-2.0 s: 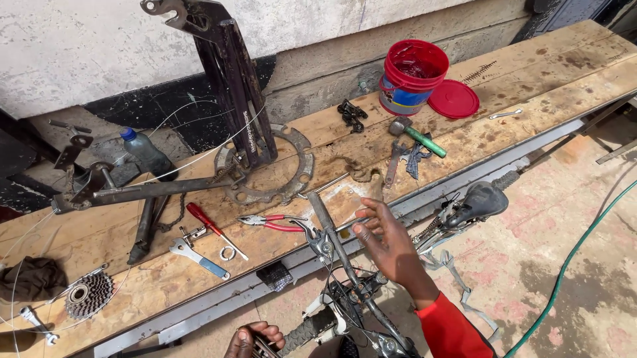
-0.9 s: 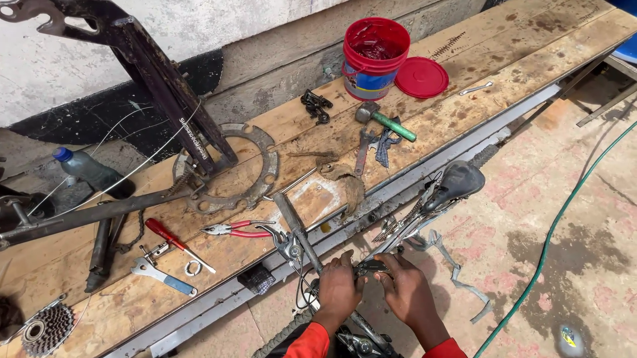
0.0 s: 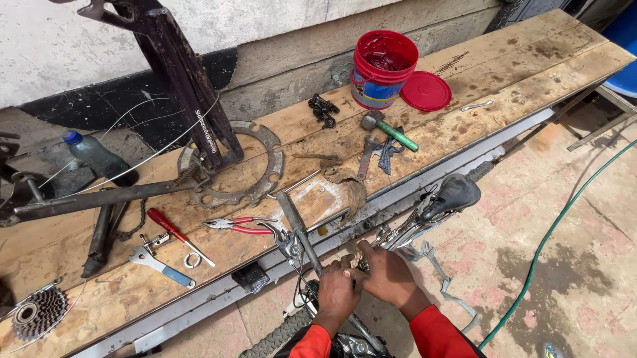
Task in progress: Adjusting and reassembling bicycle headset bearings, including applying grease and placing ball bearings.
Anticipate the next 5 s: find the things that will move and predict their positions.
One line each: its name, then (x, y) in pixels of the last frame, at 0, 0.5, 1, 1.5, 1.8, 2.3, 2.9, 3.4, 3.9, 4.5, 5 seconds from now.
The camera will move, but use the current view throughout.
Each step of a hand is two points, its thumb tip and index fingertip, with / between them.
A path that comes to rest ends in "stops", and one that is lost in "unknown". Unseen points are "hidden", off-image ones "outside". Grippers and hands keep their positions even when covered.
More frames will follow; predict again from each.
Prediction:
black folding hex-key multi-tool: (364, 265) (372, 259) (376, 265) (370, 268) (368, 263) (373, 258) (387, 276) (374, 277) (378, 276) (383, 278) (383, 285)
left hand: (357, 279)/(357, 266) (359, 281)/(347, 255) (360, 278)/(345, 254) (360, 280)/(345, 257) (354, 283)/(350, 280) (359, 281)/(342, 255) (369, 287)/(357, 269) (364, 292)/(356, 270) (375, 296)/(351, 282) (349, 323)/(346, 321) (371, 295)/(355, 279)
right hand: (357, 273)/(356, 245) (363, 267)/(371, 244) (386, 275)/(381, 265) (376, 277)/(371, 256) (351, 269)/(360, 243) (371, 255)/(380, 247) (374, 282)/(406, 286) (374, 270)/(369, 267) (369, 281)/(373, 268) (380, 289)/(387, 269) (374, 290)/(404, 302)

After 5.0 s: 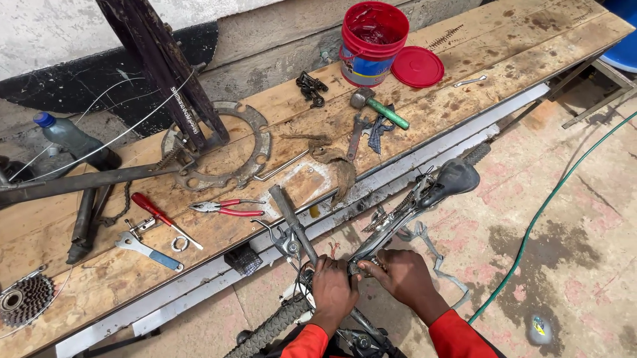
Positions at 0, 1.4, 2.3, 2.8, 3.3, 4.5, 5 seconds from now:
black folding hex-key multi-tool: (372, 264) (364, 262) (373, 252) (365, 262) (369, 261) (372, 275) (387, 295)
silver and black mountain bicycle: (386, 232) (386, 232) (386, 232) (386, 232) (376, 235) (364, 258) (373, 245)
left hand: (361, 274)/(345, 259) (353, 274)/(343, 264) (354, 284)/(346, 265) (358, 282)/(345, 261) (321, 229)/(314, 216) (313, 245)/(303, 243) (321, 247)/(310, 246)
right hand: (363, 269)/(393, 280) (357, 276)/(368, 236) (362, 255)/(383, 250) (372, 244)/(392, 268) (376, 265)/(373, 267) (383, 296)/(376, 278) (374, 287)/(375, 284)

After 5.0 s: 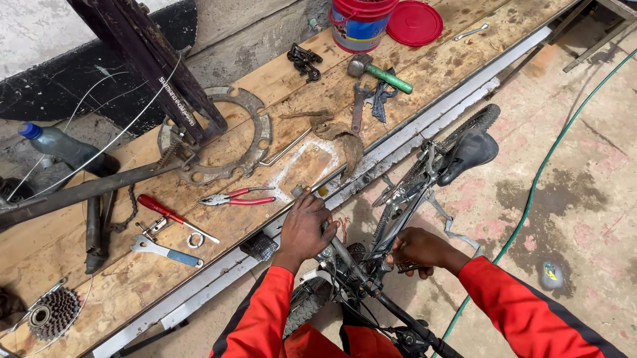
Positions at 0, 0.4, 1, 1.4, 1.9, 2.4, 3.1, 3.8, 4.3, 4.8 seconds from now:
black folding hex-key multi-tool: (408, 265) (390, 262) (392, 261) (420, 257) (411, 264) (404, 264) (399, 235) (402, 250) (409, 255) (408, 273)
silver and black mountain bicycle: (398, 221) (388, 221) (388, 215) (394, 209) (396, 205) (396, 201) (395, 204) (403, 203) stops
left hand: (337, 226)/(326, 227) (339, 224)/(330, 224) (342, 219)/(333, 221) (344, 217)/(333, 219) (341, 213)/(331, 217) (341, 211)/(331, 216) (339, 217)/(327, 217) (347, 217)/(334, 220) (344, 213)/(333, 217) (343, 214)/(333, 218)
right hand: (395, 259)/(395, 256) (403, 264)/(394, 263) (414, 264)/(409, 261) (401, 248)/(415, 259) (408, 245)/(402, 247) (414, 291)/(395, 244) (375, 213)/(395, 238) (403, 258)/(398, 243) (397, 261)/(409, 246) (387, 256)/(392, 258)

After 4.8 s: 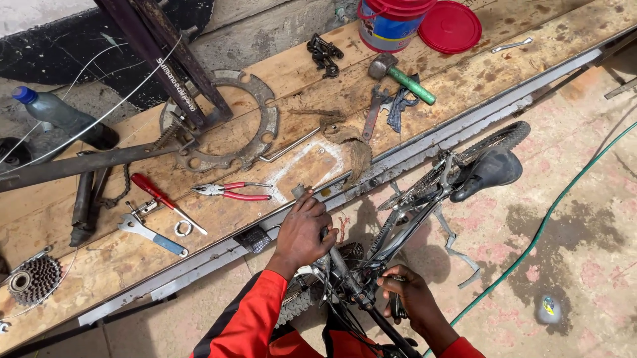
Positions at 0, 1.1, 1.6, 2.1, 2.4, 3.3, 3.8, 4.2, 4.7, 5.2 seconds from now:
black folding hex-key multi-tool: (397, 301) hidden (466, 334) (473, 325) (477, 320) outside outside outside outside outside
silver and black mountain bicycle: (406, 230) (407, 227) (411, 219) (414, 230) (405, 221) (422, 233) (454, 216) (451, 216) (436, 214) (432, 212)
left hand: (337, 229)/(327, 230) (333, 219)/(324, 218) (324, 221)/(312, 223) (343, 222)/(331, 219) (316, 237)/(303, 240) (349, 238)/(330, 241) (381, 221)/(368, 224) (374, 226)/(359, 224) (369, 226)/(351, 222) (365, 225)/(350, 218)
right hand: (378, 279)/(383, 282) outside/(456, 357) (449, 344)/(456, 341) outside (468, 336)/(465, 325) outside outside outside outside outside

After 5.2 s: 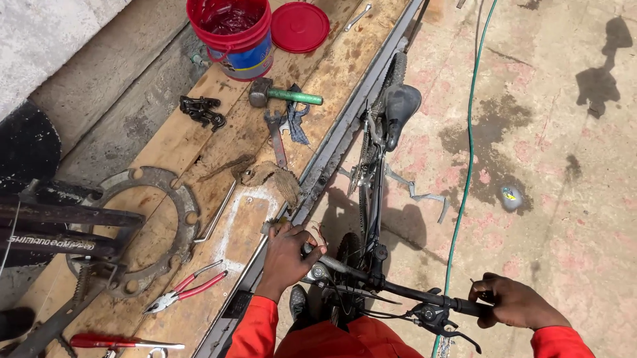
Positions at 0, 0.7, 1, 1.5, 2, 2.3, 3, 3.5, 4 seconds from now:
black folding hex-key multi-tool: (485, 292) (402, 246) (384, 242) (372, 248) (367, 250) (364, 248) (382, 247) stops
silver and black mountain bicycle: (374, 199) (378, 199) (376, 202) (374, 204) (373, 204) (372, 207) (373, 205) (376, 207) (380, 211)
left hand: (325, 248)/(311, 246) (320, 251)/(309, 252) (321, 253)/(312, 253) (319, 257)/(312, 255) (319, 258)/(312, 256) stops
right hand: (484, 325)/(475, 310) (393, 252)/(392, 255) (381, 247)/(383, 252) (372, 257)/(375, 254) (361, 264)/(379, 253) (358, 256)/(379, 251) (393, 268)/(373, 241) (394, 245)/(380, 240) (393, 255)/(385, 241)

